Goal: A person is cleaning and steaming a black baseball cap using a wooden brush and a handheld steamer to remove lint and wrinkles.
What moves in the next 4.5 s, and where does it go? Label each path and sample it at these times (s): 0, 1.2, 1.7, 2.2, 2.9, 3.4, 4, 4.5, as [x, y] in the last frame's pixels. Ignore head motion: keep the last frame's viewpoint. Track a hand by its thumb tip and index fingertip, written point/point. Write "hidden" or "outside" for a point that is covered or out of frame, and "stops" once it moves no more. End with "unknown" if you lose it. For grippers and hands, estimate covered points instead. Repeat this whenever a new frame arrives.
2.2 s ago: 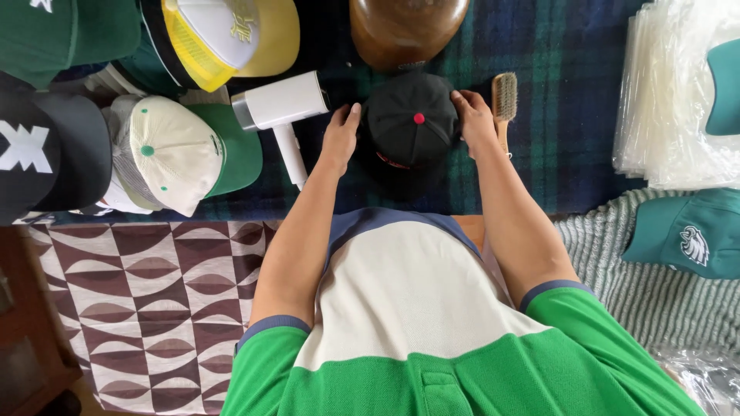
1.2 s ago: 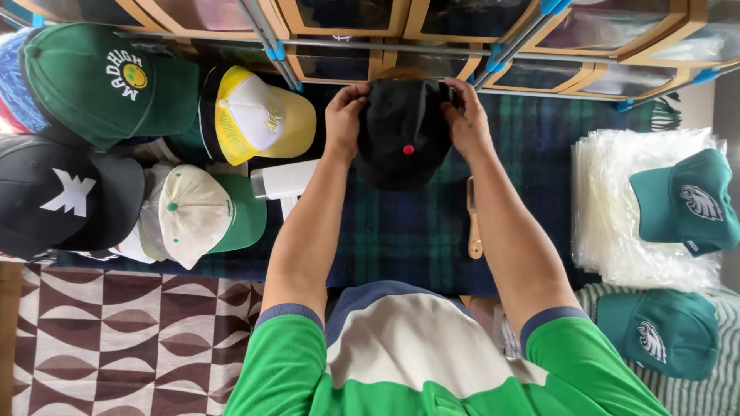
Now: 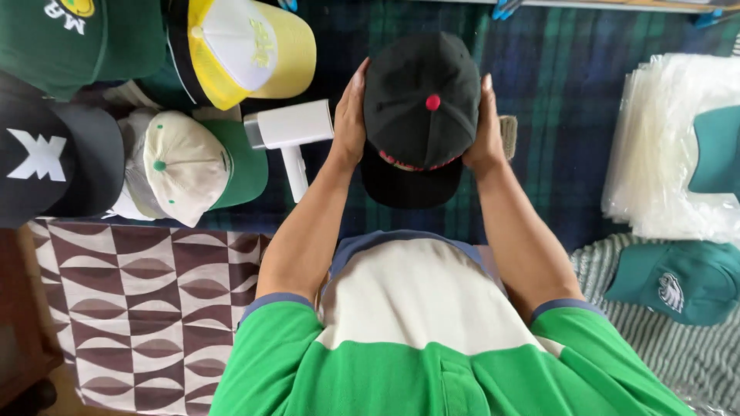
black baseball cap with red button: [420, 116] [410, 152] [409, 156] [409, 160] [403, 149] [413, 158] stops
wooden brush: [508, 141] [508, 141] [508, 141] [508, 141] [503, 137] [452, 95] [454, 86] [467, 76]
left hand: [359, 77]/[370, 59] [371, 195]/[364, 179] [360, 183]/[345, 162] [411, 94]/[412, 90] [355, 179]/[352, 166] [383, 158]/[364, 129] [366, 105]/[379, 95] [368, 95]/[383, 95]
right hand: [489, 77]/[453, 71] [444, 190]/[455, 168] [466, 177]/[480, 151] [421, 114]/[425, 85] [499, 168]/[512, 160] [473, 121]/[472, 102] [480, 112]/[474, 90] [492, 99]/[489, 83]

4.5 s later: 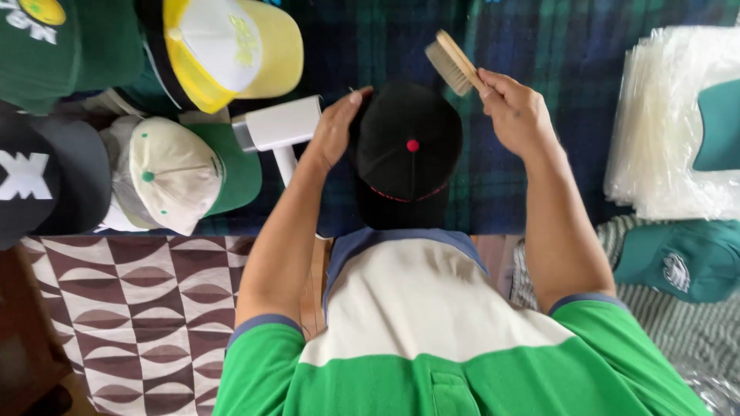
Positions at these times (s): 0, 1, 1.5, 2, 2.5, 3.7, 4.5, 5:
wooden brush: [459, 68] [480, 136] [468, 172] [467, 150] [442, 78] [420, 128] [387, 75] [362, 98]
left hand: [356, 93]/[373, 91] [384, 72]/[380, 68] [403, 91]/[393, 72] [384, 80]/[384, 82] [362, 186]/[361, 179] [407, 147]/[408, 127] [366, 80]/[361, 90] [353, 116]/[342, 89]
right hand: [487, 90]/[482, 72] [489, 163]/[489, 142] [470, 191]/[472, 174] [473, 161]/[467, 150] [466, 95]/[462, 76] [413, 181]/[425, 151] [415, 174]/[412, 169] [460, 128]/[459, 116]

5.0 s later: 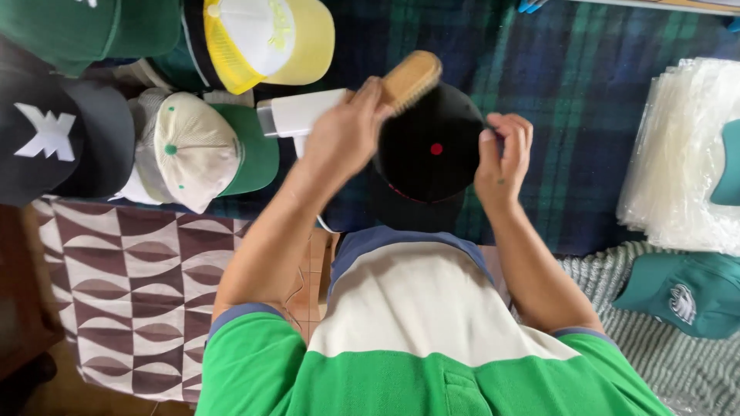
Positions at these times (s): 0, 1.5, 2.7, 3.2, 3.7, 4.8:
wooden brush: [404, 88] [417, 116] [398, 88] [388, 147] [365, 176] [366, 190]
left hand: [385, 110]/[377, 82] [394, 145]/[397, 109] [382, 86]/[371, 108] [378, 180]/[365, 154] [362, 204]/[350, 180] [389, 211]/[378, 201]
right hand: [489, 133]/[490, 121] [478, 96]/[461, 84] [482, 107]/[468, 98] [481, 107]/[470, 91] [485, 110]/[471, 96] [382, 249]/[390, 211]

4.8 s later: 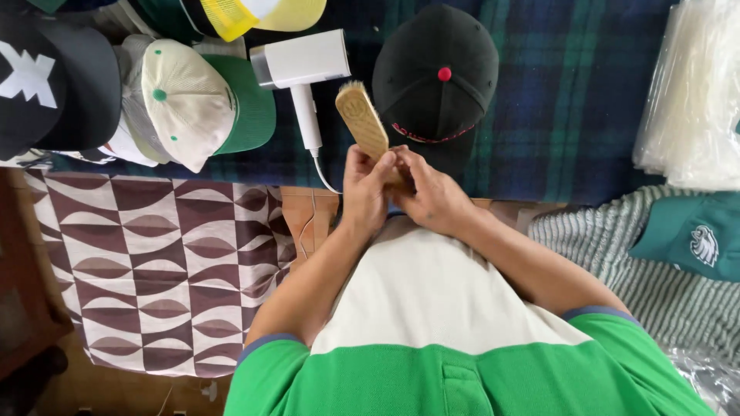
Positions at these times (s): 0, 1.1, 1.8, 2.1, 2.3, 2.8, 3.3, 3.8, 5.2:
wooden brush: [368, 129] [399, 164] [517, 151] [476, 150] [482, 156] [439, 121] [522, 107] [515, 77] [491, 33]
left hand: [393, 152]/[381, 144] [347, 137]/[380, 139] [381, 145]/[381, 140] [380, 148]/[381, 142] [381, 147]/[382, 142] [383, 147]/[383, 142] [383, 86]/[375, 57] [407, 14]/[422, 17] [391, 73]/[378, 43]
right hand: [388, 193]/[394, 150] [416, 183]/[426, 175] [528, 171]/[540, 160] [492, 157]/[499, 145] [494, 171]/[505, 163] [454, 142]/[472, 157] [499, 135]/[499, 137] [523, 100]/[509, 126] [510, 54]/[498, 71]

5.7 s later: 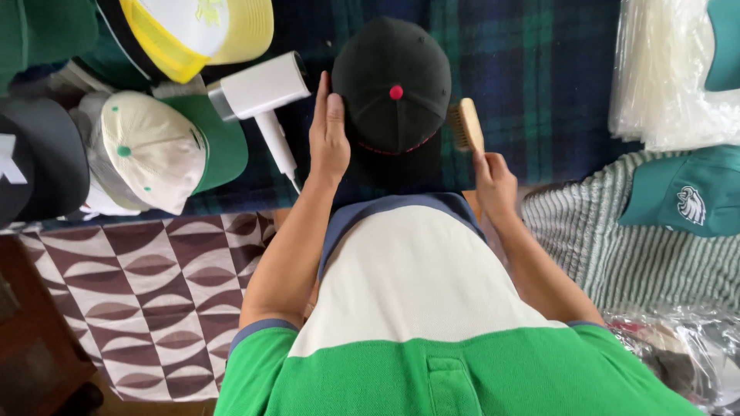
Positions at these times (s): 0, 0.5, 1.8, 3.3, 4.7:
wooden brush: [469, 133] [410, 172] [488, 65] stops
white handheld steamer: [260, 96] [260, 96] [284, 32] [449, 5] [381, 15]
left hand: [331, 99]/[324, 75] [354, 156]/[359, 153] [286, 90]/[254, 76] [389, 32]/[383, 12] [341, 60]/[320, 38]
right hand: [479, 156]/[478, 163] [432, 183]/[439, 176] [394, 108]/[449, 46] [395, 111]/[448, 56] [395, 100]/[426, 30]

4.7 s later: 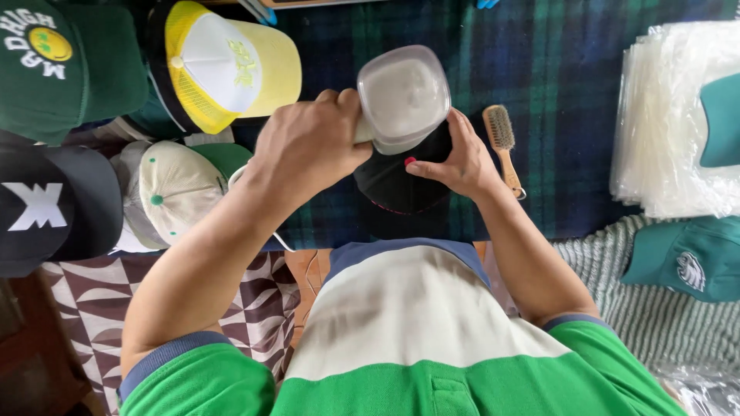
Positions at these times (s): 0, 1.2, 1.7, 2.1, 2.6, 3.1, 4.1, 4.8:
white handheld steamer: [401, 102] [430, 88] [305, 109] [331, 117] [405, 89] [302, 130] [303, 145] [389, 119]
left hand: [365, 140]/[346, 119] [391, 131]/[371, 101] [300, 138]/[293, 139] [324, 163]/[296, 149] [366, 134]/[354, 108] [306, 164]/[301, 173] [311, 166]/[309, 166] [364, 163]/[339, 152]
right hand: [409, 165]/[440, 103] [413, 167]/[437, 114] [421, 103]/[425, 93] [420, 84]/[416, 94] [462, 152]/[455, 111] [412, 114]/[409, 89] [412, 107]/[419, 87] [428, 104]/[418, 93]

